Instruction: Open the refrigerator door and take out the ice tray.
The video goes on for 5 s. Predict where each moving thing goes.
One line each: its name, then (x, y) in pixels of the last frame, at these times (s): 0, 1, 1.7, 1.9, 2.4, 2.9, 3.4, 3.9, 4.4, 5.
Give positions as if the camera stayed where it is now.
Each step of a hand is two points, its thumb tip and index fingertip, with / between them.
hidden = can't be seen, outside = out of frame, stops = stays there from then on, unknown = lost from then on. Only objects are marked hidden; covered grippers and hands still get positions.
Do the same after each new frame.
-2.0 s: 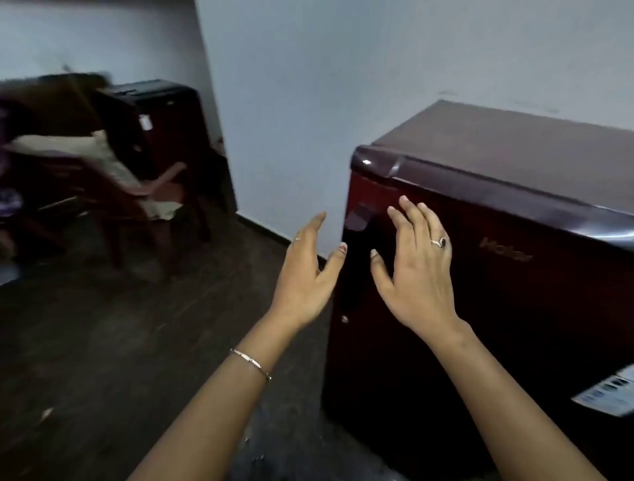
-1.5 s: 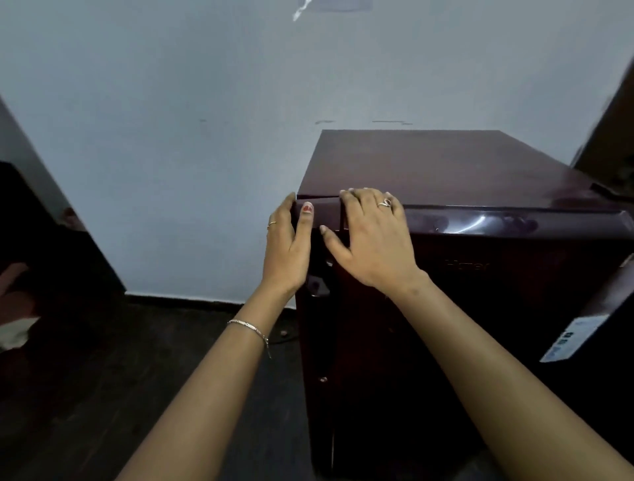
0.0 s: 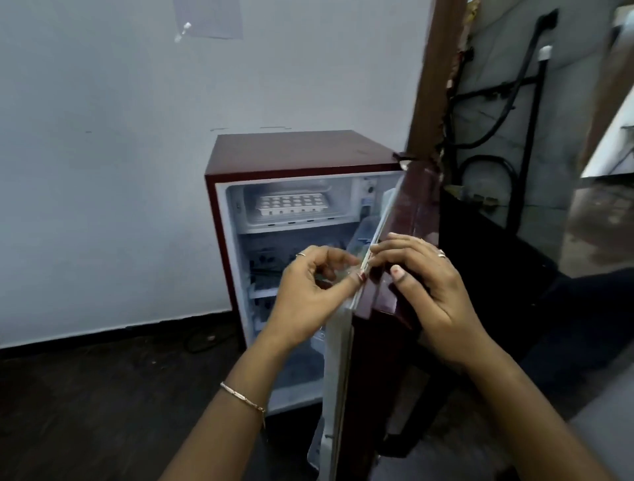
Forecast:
maroon refrigerator door: (376, 322) (480, 343) (480, 316) stops
white ice tray: (292, 203) (292, 203) (292, 203) (292, 203) (292, 203) (292, 203) (297, 207) (300, 207) (301, 211) (328, 256)
left hand: (361, 275)/(357, 268) (618, 299)/outside (589, 297)/(606, 237) (481, 294)/(464, 245) (320, 271)/(293, 249) (279, 211)/(265, 204) (278, 202)/(271, 205) (276, 200)/(265, 202) (272, 216)/(257, 211) (285, 255)/(289, 252)
right hand: (396, 263)/(372, 260) outside outside (493, 297)/(501, 255) (340, 265)/(348, 237) (313, 217)/(324, 203) (314, 205)/(322, 206) (333, 203)/(331, 211) (340, 216)/(339, 213) (371, 272)/(370, 260)

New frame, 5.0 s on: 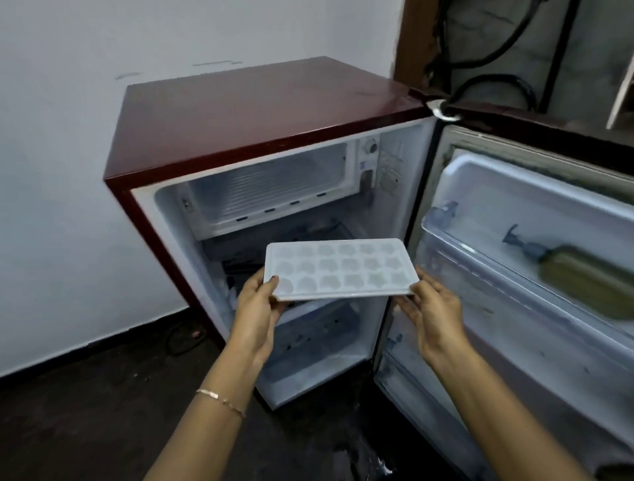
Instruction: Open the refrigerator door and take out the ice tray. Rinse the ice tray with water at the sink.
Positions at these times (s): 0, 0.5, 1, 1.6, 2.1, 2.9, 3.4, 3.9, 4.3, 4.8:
white ice tray: (340, 269) (544, 408) outside hidden hidden hidden hidden hidden hidden hidden
left hand: (276, 279)/(279, 268) (442, 372)/(441, 354) outside unknown
right hand: (409, 287)/(405, 270) outside unknown

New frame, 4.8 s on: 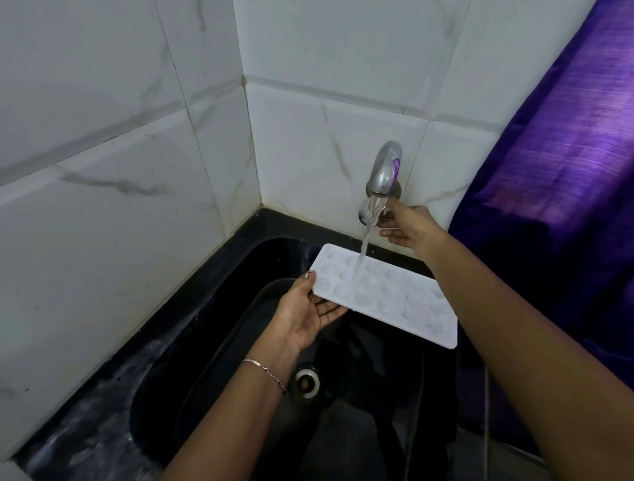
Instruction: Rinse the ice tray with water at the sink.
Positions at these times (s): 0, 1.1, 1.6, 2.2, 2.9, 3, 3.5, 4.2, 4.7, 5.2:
white ice tray: (384, 295) (340, 312) (300, 308) (315, 290) (378, 311) (385, 314) (361, 334) (354, 339) (333, 342) (330, 361)
left hand: (317, 273)/(328, 273) (268, 306)/(280, 300) (230, 310)/(242, 302) (255, 299)/(261, 292) (315, 313)/(320, 306) (323, 315)/(329, 309) (301, 307)/(323, 321) (292, 313)/(306, 322) (275, 320)/(293, 335) (285, 318)/(302, 355)
right hand: (380, 192)/(379, 214) (411, 321)/(397, 316) (367, 313)/(355, 312) (376, 288)/(368, 285) (439, 319)/(435, 310) (448, 322)/(445, 314) (421, 316)/(423, 313) (297, 345)/(308, 301) (317, 349)/(332, 303) (333, 352)/(335, 339)

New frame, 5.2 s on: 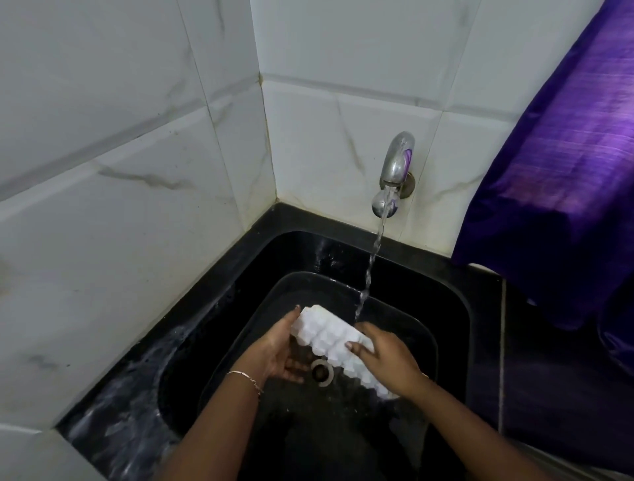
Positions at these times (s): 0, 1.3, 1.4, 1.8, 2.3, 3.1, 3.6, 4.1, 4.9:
white ice tray: (344, 349) (395, 314) (391, 310) (352, 298) (356, 303) (368, 294) (326, 311) (341, 324) (346, 322)
left hand: (300, 307)/(317, 343) (343, 269)/(367, 268) (332, 266)/(362, 267) (302, 264)/(325, 264) (304, 267)/(327, 266) (310, 261)/(341, 267) (316, 256)/(332, 264) (331, 281)/(342, 284) (333, 277)/(346, 283)
right hand: (347, 340)/(349, 328) (343, 264)/(343, 237) (345, 284)/(351, 252) (387, 317)/(403, 292) (358, 278)/(382, 263) (336, 319)/(333, 280) (404, 269)/(400, 267) (392, 194)/(383, 205) (389, 190)/(386, 206)

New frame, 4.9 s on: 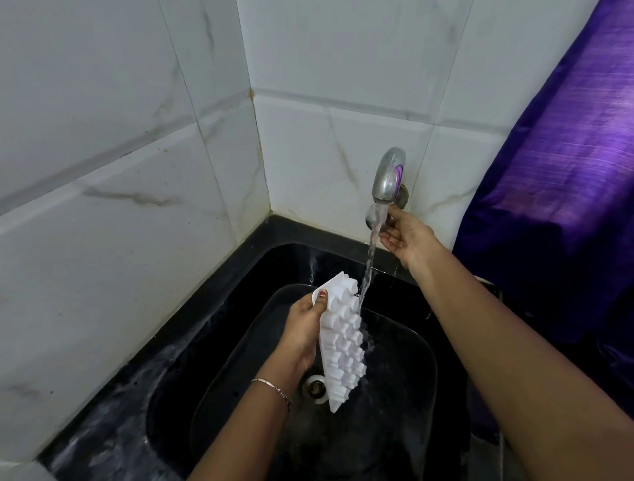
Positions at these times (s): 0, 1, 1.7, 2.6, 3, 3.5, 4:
white ice tray: (341, 339) (337, 343) (344, 336) (351, 329) (355, 328) (342, 318) (356, 296)
left hand: (327, 293)/(340, 299) (326, 298)/(339, 304) (330, 290)/(344, 297) (315, 281)/(332, 285) (288, 291)/(306, 289) (275, 317)/(290, 311) (292, 286)/(299, 284)
right hand: (383, 203)/(380, 218) (375, 205)/(382, 221) (381, 207)/(377, 217) (396, 242)/(374, 256) (381, 243)/(374, 249) (415, 322)/(394, 302) (412, 294)/(403, 307)

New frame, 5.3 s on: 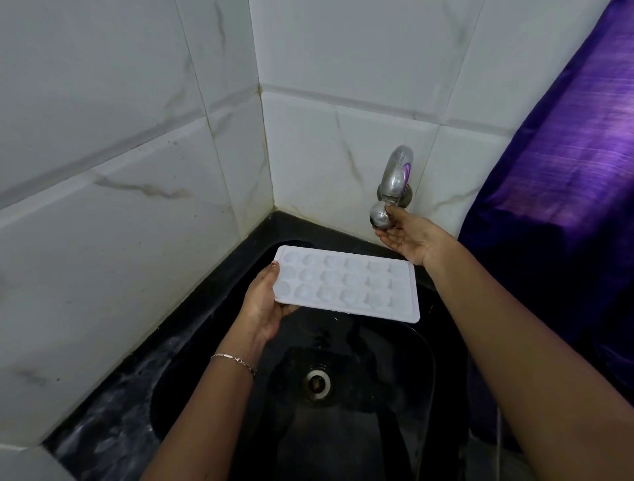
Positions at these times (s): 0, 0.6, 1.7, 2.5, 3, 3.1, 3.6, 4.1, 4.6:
white ice tray: (346, 284) (343, 278) (338, 272) (330, 274) (320, 276) (319, 276) (340, 281) (365, 286) (367, 294)
left hand: (279, 263)/(291, 263) (277, 260)/(289, 261) (271, 258)/(283, 259) (263, 260)/(275, 260) (254, 263)/(264, 263) (252, 263)/(264, 264) (274, 264)/(287, 265) (299, 264)/(311, 266) (298, 272)/(311, 273)
right hand: (383, 206)/(378, 219) (381, 204)/(381, 218) (380, 202)/(384, 220) (400, 244)/(381, 254) (380, 259)/(368, 261) (380, 259)/(367, 262) (407, 265)/(394, 268) (433, 273)/(417, 276) (436, 280)/(420, 283)

